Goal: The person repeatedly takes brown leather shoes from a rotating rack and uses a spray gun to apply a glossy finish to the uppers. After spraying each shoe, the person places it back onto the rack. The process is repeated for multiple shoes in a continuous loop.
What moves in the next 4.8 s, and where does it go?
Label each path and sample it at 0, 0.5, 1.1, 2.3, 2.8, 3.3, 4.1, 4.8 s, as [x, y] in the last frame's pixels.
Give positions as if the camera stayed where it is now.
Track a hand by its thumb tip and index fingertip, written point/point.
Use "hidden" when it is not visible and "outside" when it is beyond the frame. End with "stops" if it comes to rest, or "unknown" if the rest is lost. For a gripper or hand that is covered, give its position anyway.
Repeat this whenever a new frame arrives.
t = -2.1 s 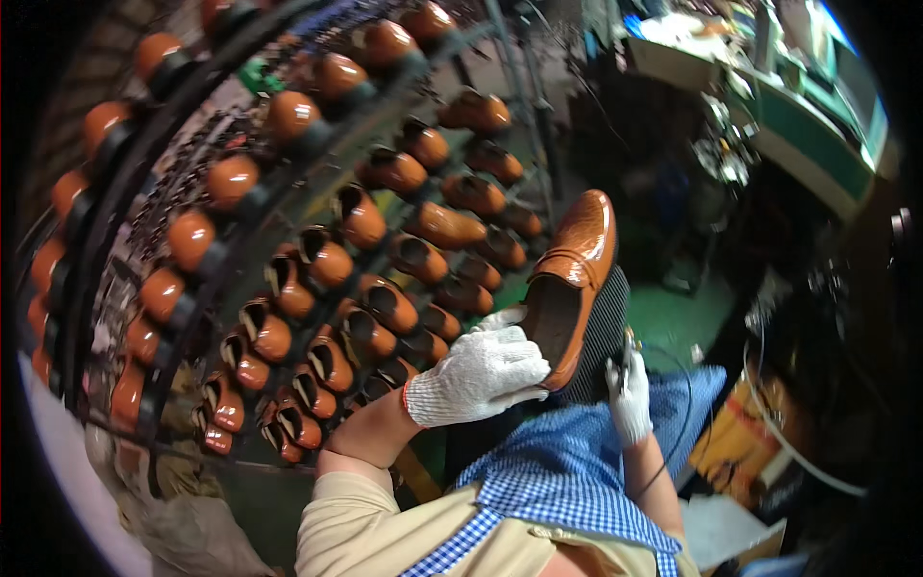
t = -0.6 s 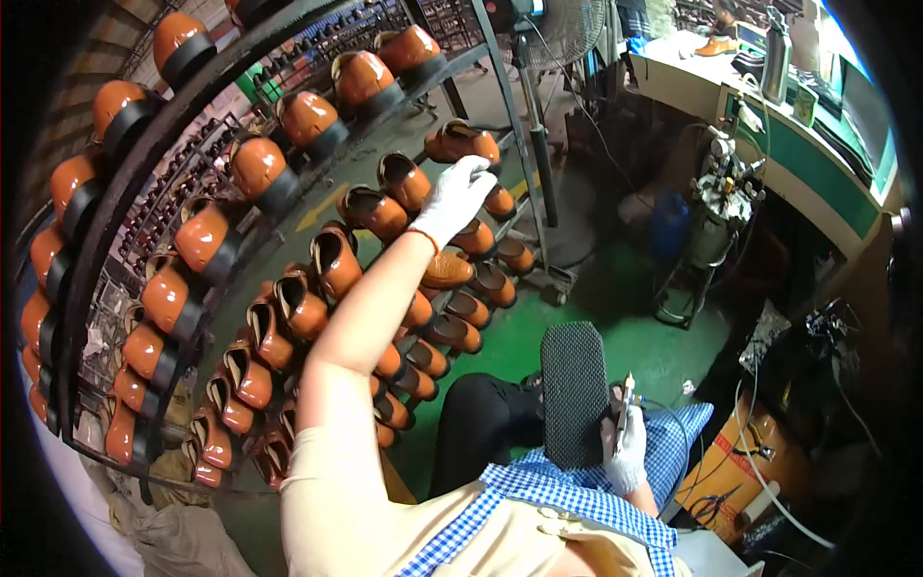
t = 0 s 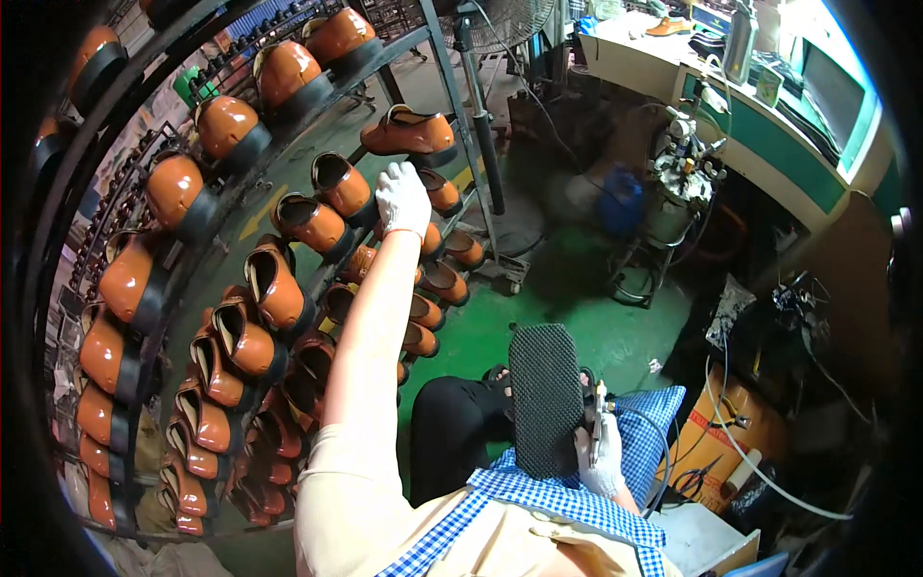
metal spray gun with hose: [597, 421] [600, 410] [611, 376] [596, 379] [587, 380] [590, 383] [561, 395] [606, 452]
brown leather loafer: hidden hidden hidden outside [463, 82] [533, 340] [556, 347] [553, 352]
black textured swivel pad: [547, 400] [547, 400] [547, 400] [547, 400] [547, 400] [547, 400] [547, 400] [578, 396]
black metal shoe rack: [252, 252] [244, 266] [234, 287] [272, 279] stops
left hand: [416, 183]/[403, 175] [405, 176]/[402, 175] [431, 196]/[428, 189] unknown
right hand: [576, 436]/[587, 414] [581, 424]/[589, 405] [591, 387]/[598, 372] [573, 391]/[586, 374] [564, 394]/[575, 381] [569, 387]/[575, 377] [556, 404]/[564, 396] [589, 460]/[587, 453]

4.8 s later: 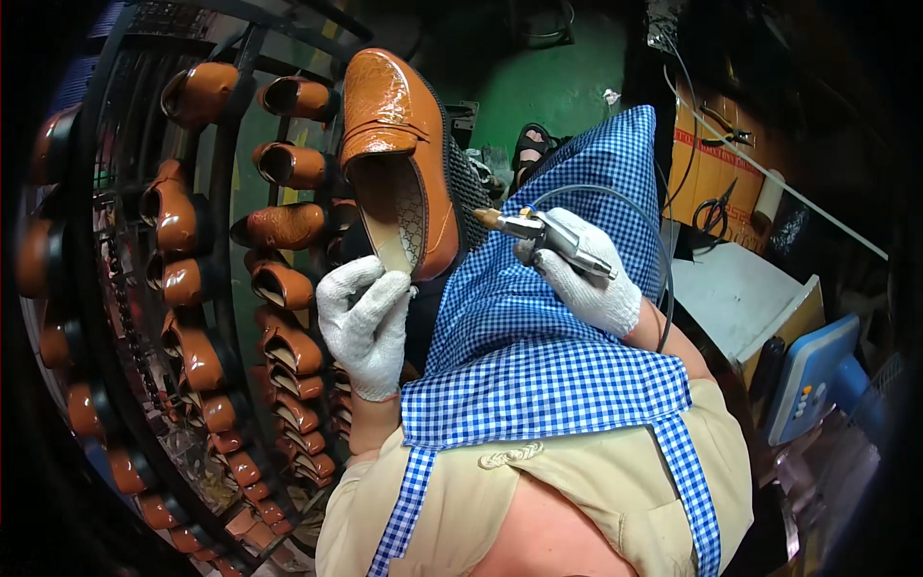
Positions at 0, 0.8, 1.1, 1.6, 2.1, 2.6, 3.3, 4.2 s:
metal spray gun with hose: [548, 238] [534, 245] [546, 261] [574, 265] [586, 194] [517, 122] [499, 222] [589, 267]
brown leather loafer: [397, 159] [399, 162] [400, 162] [406, 142] [359, 138] [397, 179] [390, 158] [395, 149]
black textured swivel pad: [464, 188] [463, 180] [468, 182] [475, 155] [455, 167] [439, 176] [444, 140] [452, 140]
left hand: [412, 288]/[400, 273] [394, 295]/[405, 272] [403, 294]/[425, 264] [437, 248]/[468, 212] [488, 134]/[492, 96] [427, 33]/[390, 22] [364, 275]/[346, 241] [467, 243]/[498, 191]
right hand: [527, 259]/[525, 249] [510, 265]/[519, 260] [520, 281]/[534, 277] [546, 281]/[555, 272] [559, 205]/[564, 201] [490, 134]/[500, 131] [483, 241]/[486, 231] [568, 287]/[577, 276]

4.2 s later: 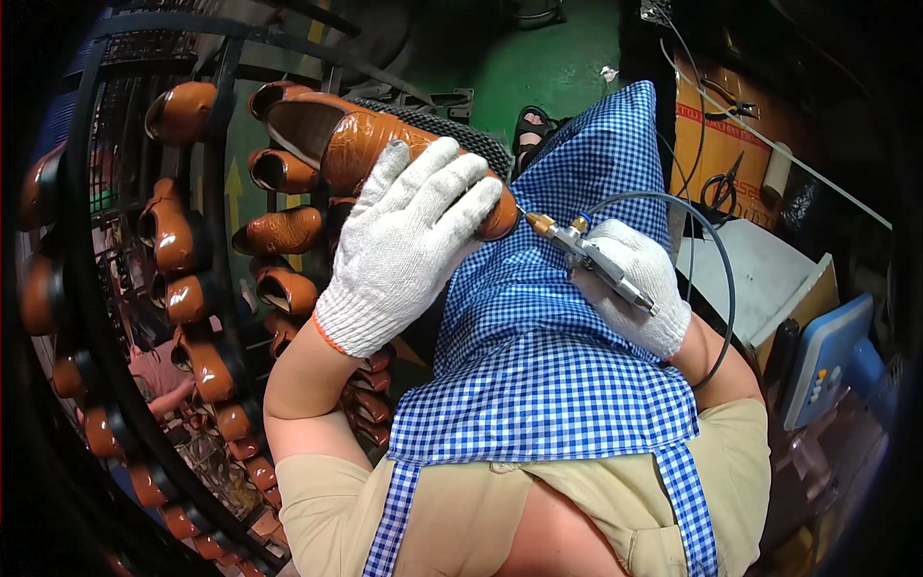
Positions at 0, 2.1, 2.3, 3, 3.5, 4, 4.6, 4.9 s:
metal spray gun with hose: [591, 257] [494, 238] [496, 256] [478, 172] [473, 174] [492, 166] [517, 150] [504, 165]
brown leather loafer: [378, 150] [388, 154] [383, 160] [296, 155] hidden hidden hidden hidden
black textured swivel pad: [440, 133] [443, 173] [440, 179] [343, 207] stops
left hand: [461, 240]/[488, 184] [380, 34]/[321, 42] [363, 42]/[310, 51] [364, 298]/[335, 278] unknown
right hand: [570, 279]/[579, 267] [477, 258]/[480, 240] [484, 272]/[483, 252] [464, 192]/[474, 181] [467, 192]/[481, 176] [475, 191]/[486, 171] [498, 159]/[497, 112] [473, 188]/[477, 154]

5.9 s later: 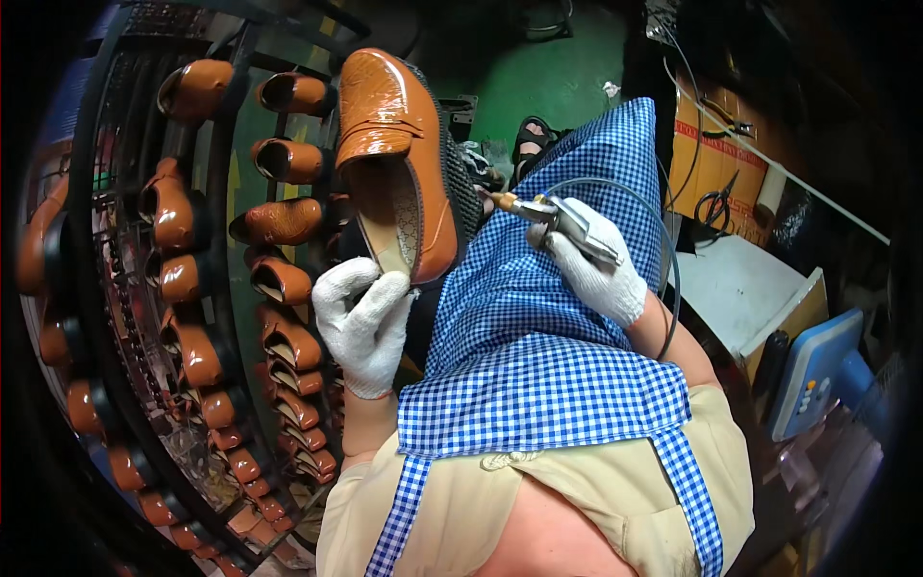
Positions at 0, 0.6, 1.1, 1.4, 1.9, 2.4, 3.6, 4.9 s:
metal spray gun with hose: [558, 222] [525, 237] [525, 251] [549, 259] [581, 265] [594, 190] [478, 166] [576, 254]
brown leather loafer: [394, 162] [391, 164] [391, 166] [405, 167] [432, 148] [488, 108] [383, 132] [397, 139]
black textured swivel pad: [459, 180] [466, 159] [468, 159] [484, 156] [515, 127] hidden [441, 147] [473, 114]
left hand: [406, 293]/[398, 277] [398, 297]/[387, 282] [391, 298]/[390, 280] [401, 296]/[419, 267] [444, 256]/[459, 223] [500, 127]/[492, 108] [334, 133]/[319, 113] [447, 234]/[479, 187]
right hand: [537, 241]/[533, 233] [504, 261]/[508, 249] [506, 270]/[511, 259] [527, 279]/[537, 272] [553, 281]/[564, 271] [567, 198]/[572, 188] [458, 179]/[460, 162] [555, 271]/[565, 261]

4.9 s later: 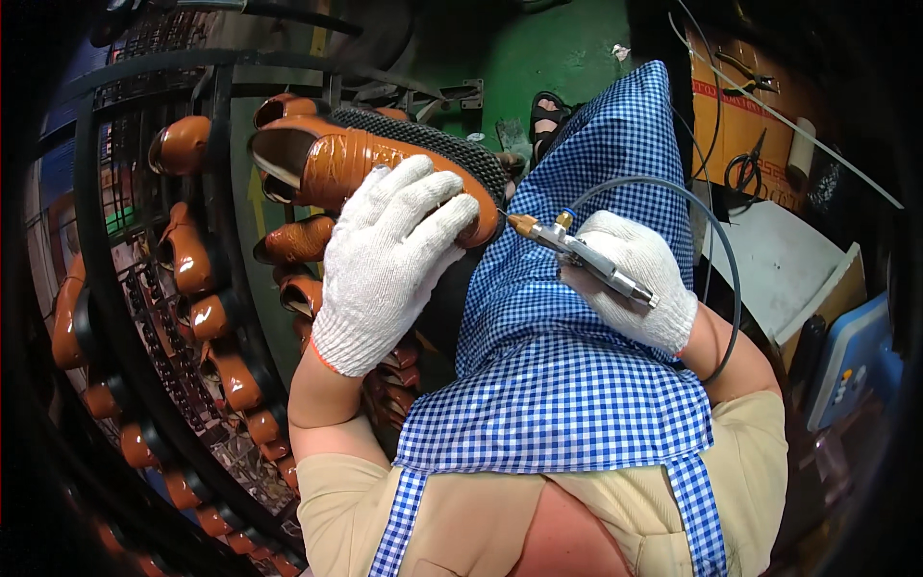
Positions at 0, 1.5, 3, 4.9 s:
metal spray gun with hose: [583, 255] [493, 170] [512, 158] [445, 154]
brown leather loafer: [372, 167] [383, 182] [379, 173] hidden
black textured swivel pad: [425, 140] [440, 198] hidden [402, 168]
left hand: [443, 252]/[464, 203] [372, 60]/[317, 72] [429, 309]/[405, 285] [228, 408]/[238, 385]
right hand: [561, 275]/[571, 264] [470, 191]/[476, 174] [495, 177]/[490, 164] [430, 169]/[432, 144]

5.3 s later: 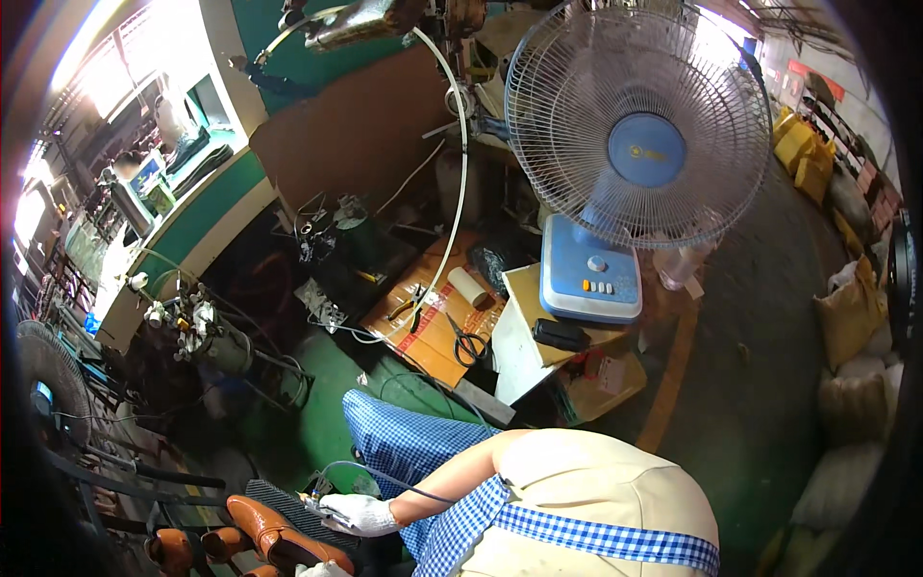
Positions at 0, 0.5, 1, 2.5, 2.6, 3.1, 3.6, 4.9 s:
metal spray gun with hose: [326, 511] [317, 511] [348, 490] [369, 522] [371, 524] [386, 506] [395, 490] [328, 495]
brown leather loafer: [286, 537] [284, 533] [285, 536] [290, 541] [291, 541] [295, 532] [286, 509] [277, 524]
black textured swivel pad: [293, 512] [293, 512] [293, 512] [295, 509] [295, 509] [293, 505] [285, 494] [286, 486]
left hand: [328, 557]/[317, 563] [341, 559]/[327, 553] [360, 561]/[345, 566] outside outside outside/[344, 553] [333, 537]/[318, 505] [242, 541]/[227, 536]
right hand: [325, 525]/[323, 514] [331, 527]/[323, 516] [350, 506]/[343, 497] [371, 538]/[367, 533] [373, 539]/[369, 533] [386, 523]/[391, 517] [394, 508]/[397, 499] [328, 506]/[324, 499]

